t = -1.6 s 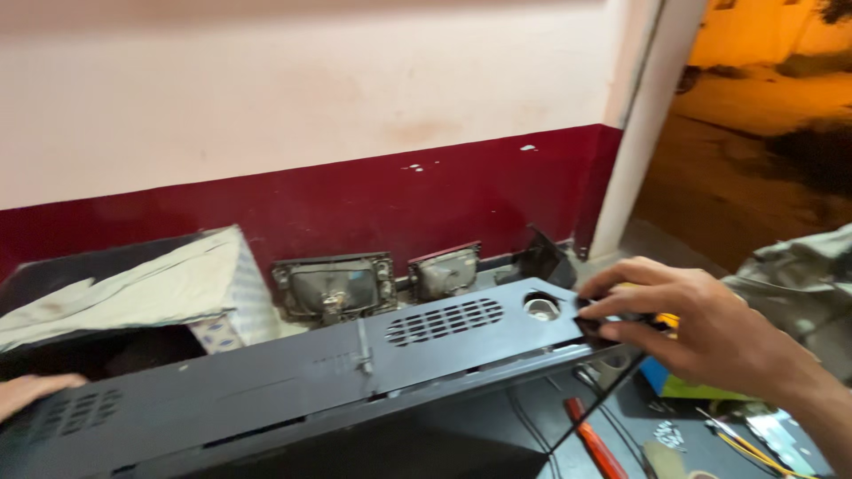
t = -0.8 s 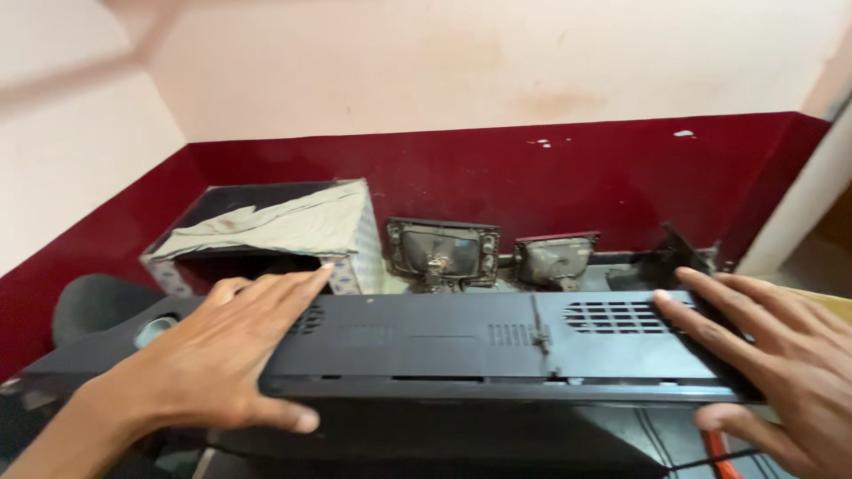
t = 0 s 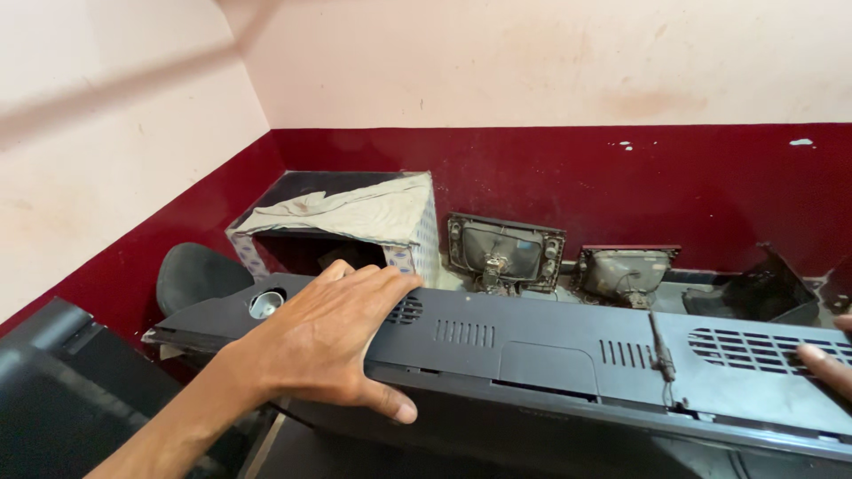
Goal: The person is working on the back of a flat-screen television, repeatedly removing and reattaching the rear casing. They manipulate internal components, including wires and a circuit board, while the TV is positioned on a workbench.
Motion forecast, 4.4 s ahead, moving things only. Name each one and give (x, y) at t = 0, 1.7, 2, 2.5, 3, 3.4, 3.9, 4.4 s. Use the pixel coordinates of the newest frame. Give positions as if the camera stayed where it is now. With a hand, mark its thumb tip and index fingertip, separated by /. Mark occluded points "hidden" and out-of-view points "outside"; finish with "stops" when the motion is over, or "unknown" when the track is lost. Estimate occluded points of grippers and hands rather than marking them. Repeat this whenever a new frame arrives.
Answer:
black flat-screen television with rear casing: (539, 386) outside outside outside outside outside outside outside
left hand: (408, 426)/(414, 282) outside outside outside outside outside outside outside

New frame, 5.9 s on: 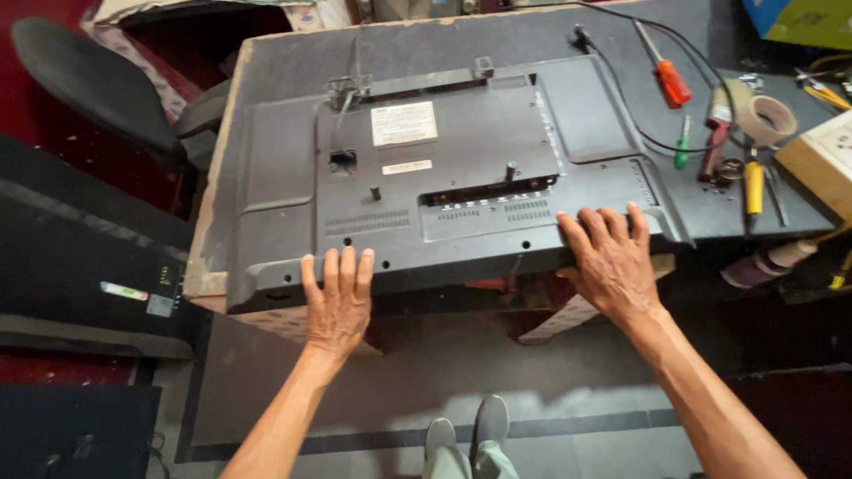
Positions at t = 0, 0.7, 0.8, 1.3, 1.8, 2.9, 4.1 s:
black flat-screen television with rear casing: (442, 176) (453, 172) (451, 171) (442, 166) (463, 180) (471, 181) (476, 181)
left hand: (357, 282)/(367, 250) (345, 309)/(312, 256) (313, 313)/(269, 260) (279, 300)/(262, 255) (470, 300)/(483, 235) (599, 269)/(577, 231) (600, 268)/(581, 227)
right hand: (565, 274)/(563, 213) (567, 273)/(565, 211) (567, 273)/(564, 210) (567, 266)/(561, 200) (692, 297)/(707, 287) (671, 284)/(697, 282) (655, 288)/(689, 286)

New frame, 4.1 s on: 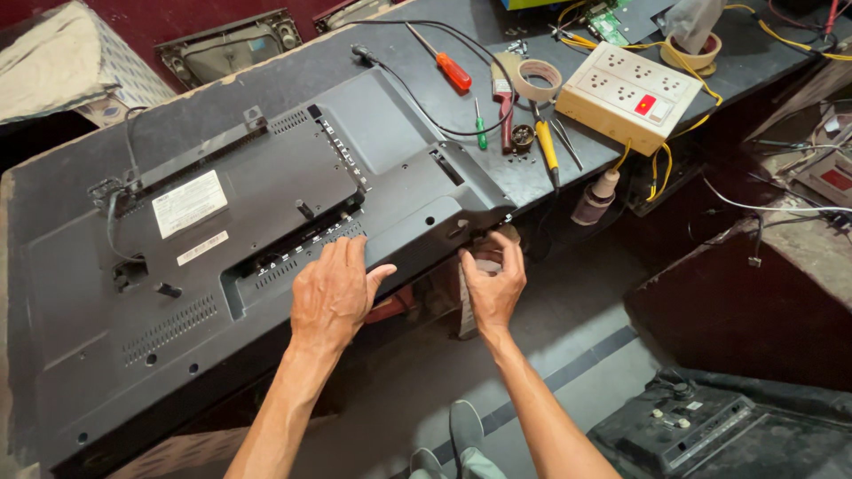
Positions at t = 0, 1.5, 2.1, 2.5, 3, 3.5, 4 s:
right hand: (465, 251)/(489, 235) (448, 263)/(460, 256) (456, 262)/(469, 253) (468, 250)/(478, 241) stops

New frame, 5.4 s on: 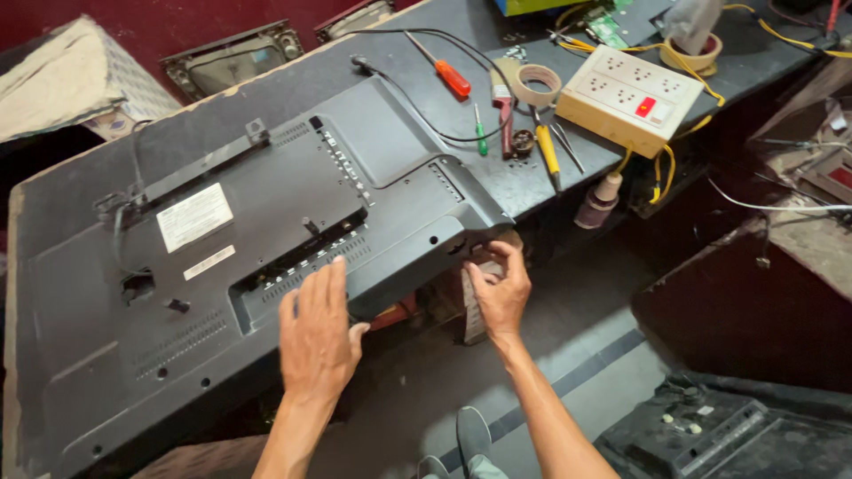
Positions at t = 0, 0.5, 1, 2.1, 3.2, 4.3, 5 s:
black flat-screen television with rear casing: (249, 263) (231, 243) (229, 243) (216, 255) (211, 267) (216, 262) (233, 257)
left hand: (364, 331)/(333, 260) (174, 437)/(110, 389) (151, 450)/(113, 402) (152, 449)/(119, 407) (156, 451)/(118, 412) (161, 453)/(127, 415) (180, 447)/(124, 399)
right hand: (469, 261)/(491, 243) (462, 247)/(428, 187) (443, 243)/(414, 194) (257, 292)/(265, 266) (269, 276)/(257, 272) (269, 259)/(260, 238) (447, 254)/(414, 196)

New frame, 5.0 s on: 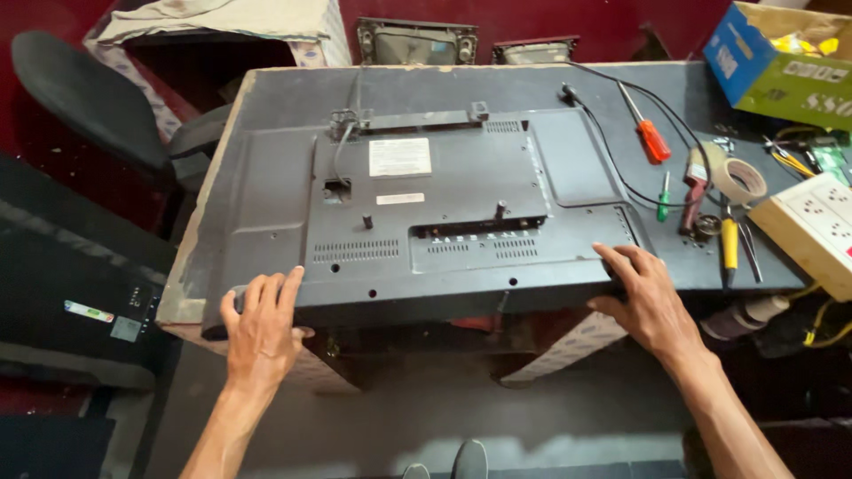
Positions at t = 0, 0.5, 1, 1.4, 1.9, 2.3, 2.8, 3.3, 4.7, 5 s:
black flat-screen television with rear casing: (433, 212) (437, 214) (433, 217) (435, 219) (438, 225) (436, 224) (440, 213) (439, 217) (465, 217) (459, 218)
left hand: (302, 330)/(296, 270) (309, 331)/(299, 269) (303, 331)/(292, 273) (296, 334)/(289, 276) (296, 340)/(285, 281) (300, 339)/(286, 280) (296, 334)/(284, 275) (294, 335)/(286, 276) (295, 353)/(283, 298) (297, 352)/(275, 303)
right hand: (595, 307)/(599, 244) (616, 311)/(634, 241) (649, 317)/(686, 287) (633, 324)/(652, 322) (638, 324)/(652, 320) (633, 323)/(646, 318) (661, 322)/(694, 300) (665, 318)/(666, 262) (595, 313)/(589, 245) (589, 307)/(587, 246)

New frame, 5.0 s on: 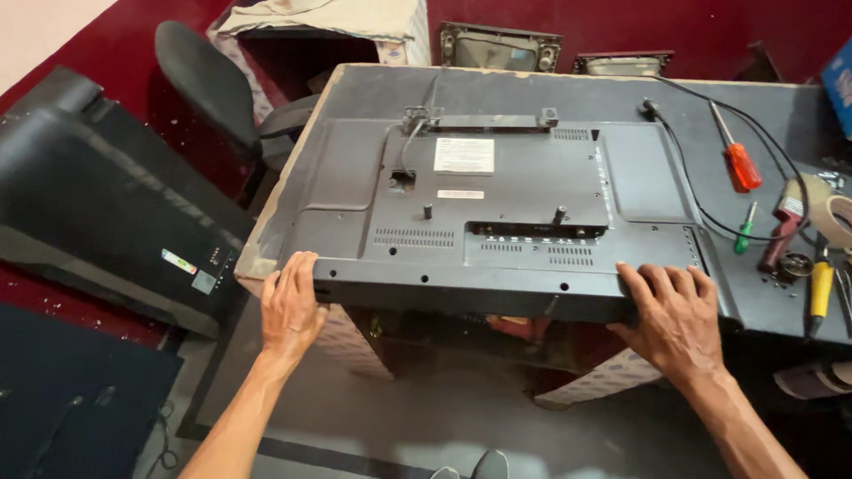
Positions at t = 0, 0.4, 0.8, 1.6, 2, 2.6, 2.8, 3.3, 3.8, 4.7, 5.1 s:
black flat-screen television with rear casing: (495, 210) (470, 204) (484, 204) (444, 198) (468, 190) (502, 190) (507, 190) (485, 182) (495, 182) (496, 188) (481, 179)
left hand: (323, 304)/(312, 254) (310, 308)/(272, 255) (281, 295)/(284, 293) (292, 297)/(300, 292) (292, 291)/(302, 293) (308, 296)/(312, 298) (314, 299)/(319, 299) (304, 286)/(310, 289) (301, 276)/(312, 284) (292, 274)/(281, 255) (338, 278)/(328, 248)
right hand: (614, 328)/(623, 262) (600, 317)/(611, 254) unknown

